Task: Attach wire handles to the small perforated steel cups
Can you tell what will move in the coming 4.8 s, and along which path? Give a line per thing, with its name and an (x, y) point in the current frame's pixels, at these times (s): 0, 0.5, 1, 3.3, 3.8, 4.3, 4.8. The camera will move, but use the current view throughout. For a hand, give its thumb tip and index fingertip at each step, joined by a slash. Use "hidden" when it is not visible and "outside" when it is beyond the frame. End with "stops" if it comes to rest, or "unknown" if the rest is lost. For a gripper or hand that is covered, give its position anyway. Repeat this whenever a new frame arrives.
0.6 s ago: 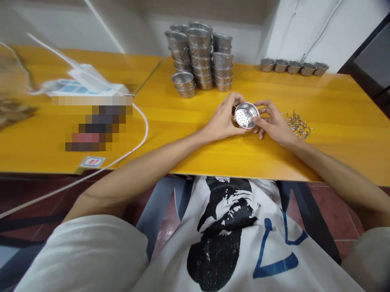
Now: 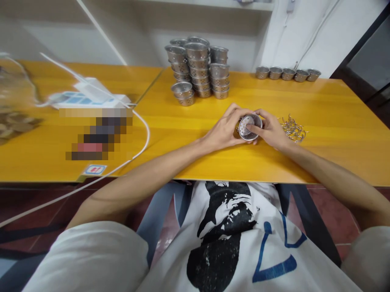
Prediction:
small perforated steel cup: (250, 127) (249, 126) (246, 126) (316, 82) stops
left hand: (253, 142)/(253, 114) (253, 141)/(255, 115) (250, 142)/(251, 115) (234, 126)/(233, 103) (198, 87)/(186, 76) (197, 90)/(185, 93) (201, 86)/(188, 91)
right hand: (243, 127)/(249, 120) (245, 127)/(245, 123) (246, 125)/(248, 118) (314, 93)/(310, 89) (317, 98)/(319, 92) (320, 97)/(312, 93) (262, 137)/(257, 130)

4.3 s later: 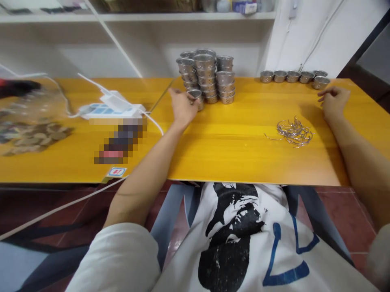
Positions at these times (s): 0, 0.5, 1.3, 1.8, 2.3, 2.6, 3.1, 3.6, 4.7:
small perforated steel cup: (194, 97) (197, 96) (249, 127) (251, 137) (252, 138) (252, 137) (252, 139) (244, 137) (242, 138)
curved wire handle: hidden hidden (275, 126) (267, 140) (263, 137) (261, 136) (259, 134) (248, 134) (247, 132)
left hand: (205, 96)/(194, 99) (209, 92)/(197, 97) (249, 139)/(248, 117) (245, 150)/(252, 128) (246, 151)/(253, 129) (245, 151)/(254, 129) (250, 133)/(253, 129) (247, 129)/(248, 128) (247, 130)/(248, 128)
right hand: (327, 96)/(319, 93) (269, 138)/(263, 131) (266, 121)/(261, 122) (256, 129)/(257, 130) (256, 129)/(253, 131) (257, 129)/(253, 130) (254, 129)/(252, 129) (248, 145)/(247, 144) (242, 142)/(247, 145)

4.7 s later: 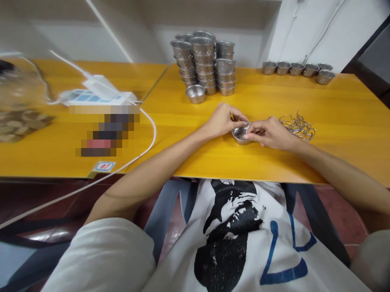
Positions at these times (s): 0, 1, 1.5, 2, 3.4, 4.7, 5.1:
small perforated steel cup: (242, 133) (256, 112) (267, 106) (302, 95) (312, 87) (315, 78) (315, 77)
left hand: (247, 125)/(248, 123) (253, 111)/(242, 107) (252, 114)/(246, 104) (240, 114)/(240, 104) (240, 118)/(243, 108) (240, 122)/(245, 112) (241, 122)/(245, 112)
right hand: (242, 138)/(247, 141) (256, 106)/(255, 102) (266, 98)/(268, 98) (300, 99)/(305, 90) (311, 86)/(309, 86) (308, 87)/(308, 84) (306, 81)/(306, 82)

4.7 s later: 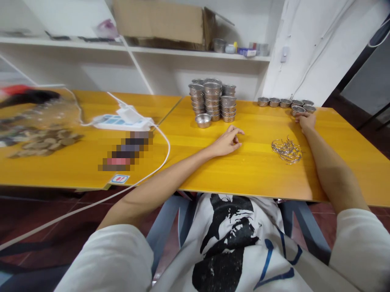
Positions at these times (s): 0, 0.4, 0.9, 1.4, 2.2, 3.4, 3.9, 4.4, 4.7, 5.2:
small perforated steel cup: (204, 121) (204, 121) (212, 125) (221, 128) (244, 141) (249, 152) (250, 150) stops
left hand: (239, 144)/(243, 136) (240, 144)/(244, 136) (218, 124)/(221, 119) (228, 132)/(222, 131) (245, 150)/(236, 144) (245, 163)/(248, 145) (247, 163)/(247, 144) (250, 160)/(249, 146) (247, 160)/(251, 145) (246, 159)/(251, 145)
right hand: (296, 117)/(296, 115) (294, 112)/(293, 113) (293, 113)/(293, 115) (275, 139)/(273, 139) (276, 141)/(272, 143) (261, 140)/(260, 147) (261, 142)/(262, 147) (254, 142)/(256, 146) (253, 147)/(255, 148) (252, 154)/(254, 156)

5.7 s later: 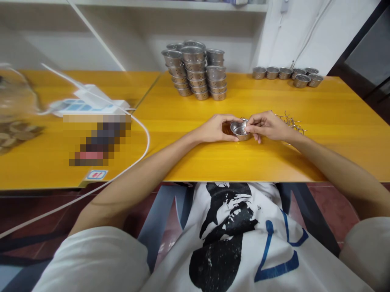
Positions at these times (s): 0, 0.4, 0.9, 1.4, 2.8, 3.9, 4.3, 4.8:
small perforated steel cup: (240, 129) (240, 129) (241, 128) (240, 127) (245, 124) (247, 126) (263, 105) (293, 92)
left hand: (240, 144)/(245, 124) (240, 143)/(245, 124) (240, 143)/(245, 124) (240, 141)/(243, 123) (245, 134)/(243, 111) (247, 138)/(246, 113) (242, 133)/(242, 108) (235, 129)/(240, 111)
right hand: (244, 133)/(248, 133) (242, 132)/(247, 133) (241, 131)/(248, 133) (241, 129)/(247, 131) (244, 122)/(247, 114) (251, 126)/(246, 121) (267, 105)/(264, 97) (293, 93)/(298, 90)

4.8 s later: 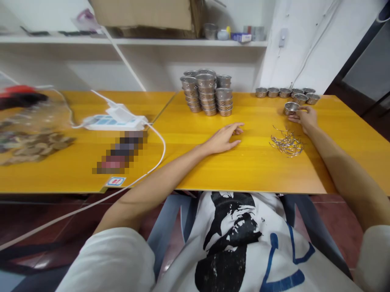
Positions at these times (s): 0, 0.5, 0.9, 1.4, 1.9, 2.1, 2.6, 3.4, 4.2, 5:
small perforated steel cup: (292, 109) (289, 104) (289, 101) stops
small perforated steel cup: (224, 94) (224, 94) (224, 94) (224, 94) (224, 94) (224, 94) (226, 94) (240, 134) (247, 145) (249, 151)
curved wire handle: hidden hidden hidden hidden hidden hidden hidden hidden (262, 133) (257, 140)
left hand: (240, 142)/(244, 126) (240, 142)/(244, 131) (240, 142)/(244, 133) (236, 138)/(239, 134) (230, 127)/(234, 126) (215, 110)/(218, 107) (226, 92)/(227, 92) (238, 143)/(236, 139) (244, 156)/(248, 132) (245, 160)/(248, 139)
right hand: (292, 110)/(296, 107) (285, 109)/(283, 109) (290, 108)/(287, 107) unknown

